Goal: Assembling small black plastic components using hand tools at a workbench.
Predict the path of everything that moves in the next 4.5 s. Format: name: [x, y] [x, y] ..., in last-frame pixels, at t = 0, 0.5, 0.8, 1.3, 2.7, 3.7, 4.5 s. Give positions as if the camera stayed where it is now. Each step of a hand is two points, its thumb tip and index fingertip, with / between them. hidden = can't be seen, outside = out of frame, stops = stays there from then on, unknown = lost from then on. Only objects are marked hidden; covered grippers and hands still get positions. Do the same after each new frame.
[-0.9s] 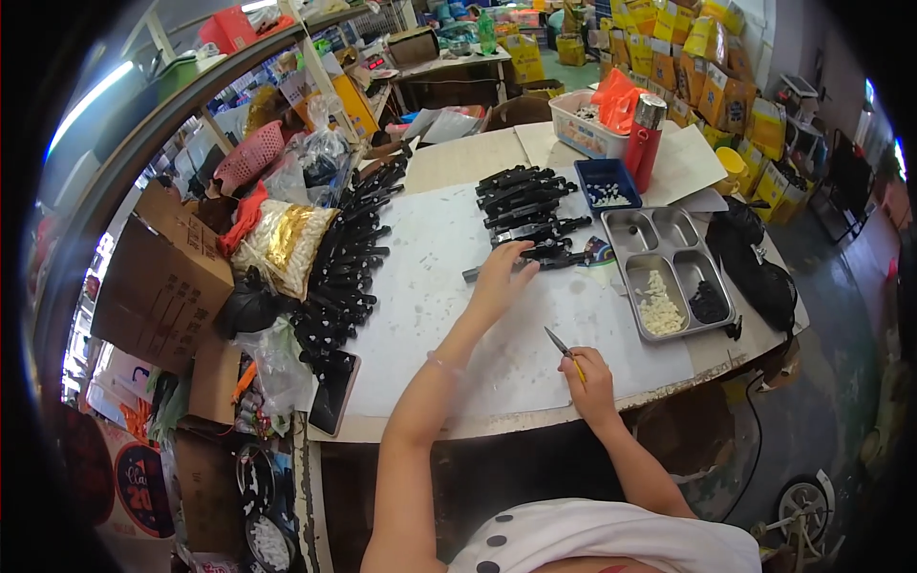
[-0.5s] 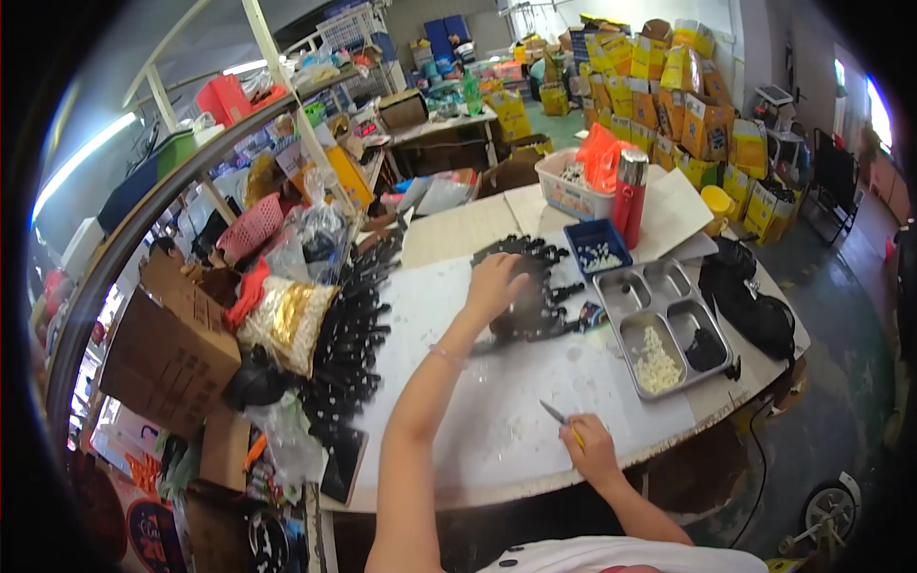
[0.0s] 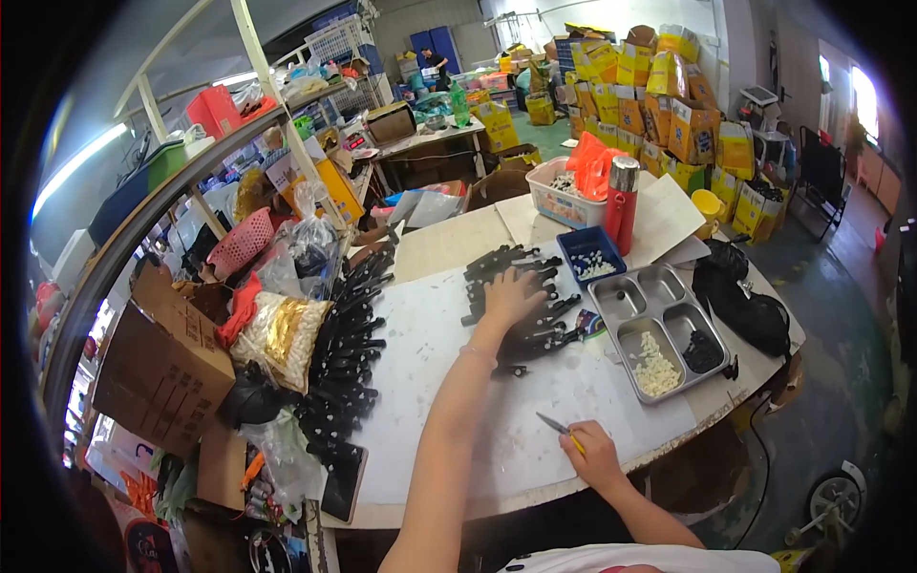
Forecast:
yellow-handled pliers: [566, 433] [566, 435] [580, 427] [560, 461] [527, 491] [562, 470] [543, 453]
black plastic component: [509, 370] [509, 370] [528, 435] [518, 452] [491, 502] [442, 552] hidden
black component with shiny metal face: hidden [474, 397] [474, 397] [474, 397] [474, 397] [474, 397] [501, 447]
left hand: [543, 296]/[530, 274] [538, 347]/[527, 316] [531, 441]/[543, 416] [531, 454]/[525, 434] [486, 506]/[485, 494] [461, 542]/[469, 531] [518, 449]/[508, 431]
right hand: [562, 440]/[569, 439] [564, 442]/[570, 443] [578, 431]/[576, 440] [559, 470]/[560, 467] [528, 503]/[537, 493] [552, 486]/[560, 479] [541, 463]/[548, 459]

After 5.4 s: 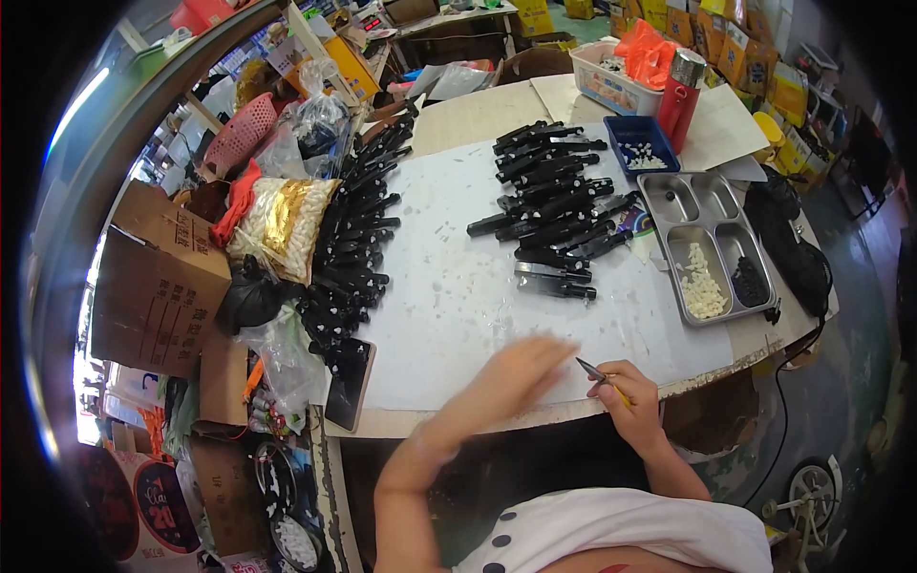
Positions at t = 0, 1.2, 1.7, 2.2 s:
yellow-handled pliers: [602, 378] [559, 417] [600, 394] [605, 347]
black plastic component: [552, 358] [465, 463] hidden hidden
black component with shiny metal face: [553, 274] [553, 274] [552, 273] [535, 317]
black plastic component: [552, 259] [552, 259] [552, 259] [521, 294]
left hand: [555, 384]/[570, 353] [481, 464]/[485, 455] [572, 272]/[580, 247] [555, 311]/[555, 294]
right hand: [599, 386]/[594, 391] [558, 430]/[567, 419] [593, 400]/[591, 399] [606, 358]/[603, 361]

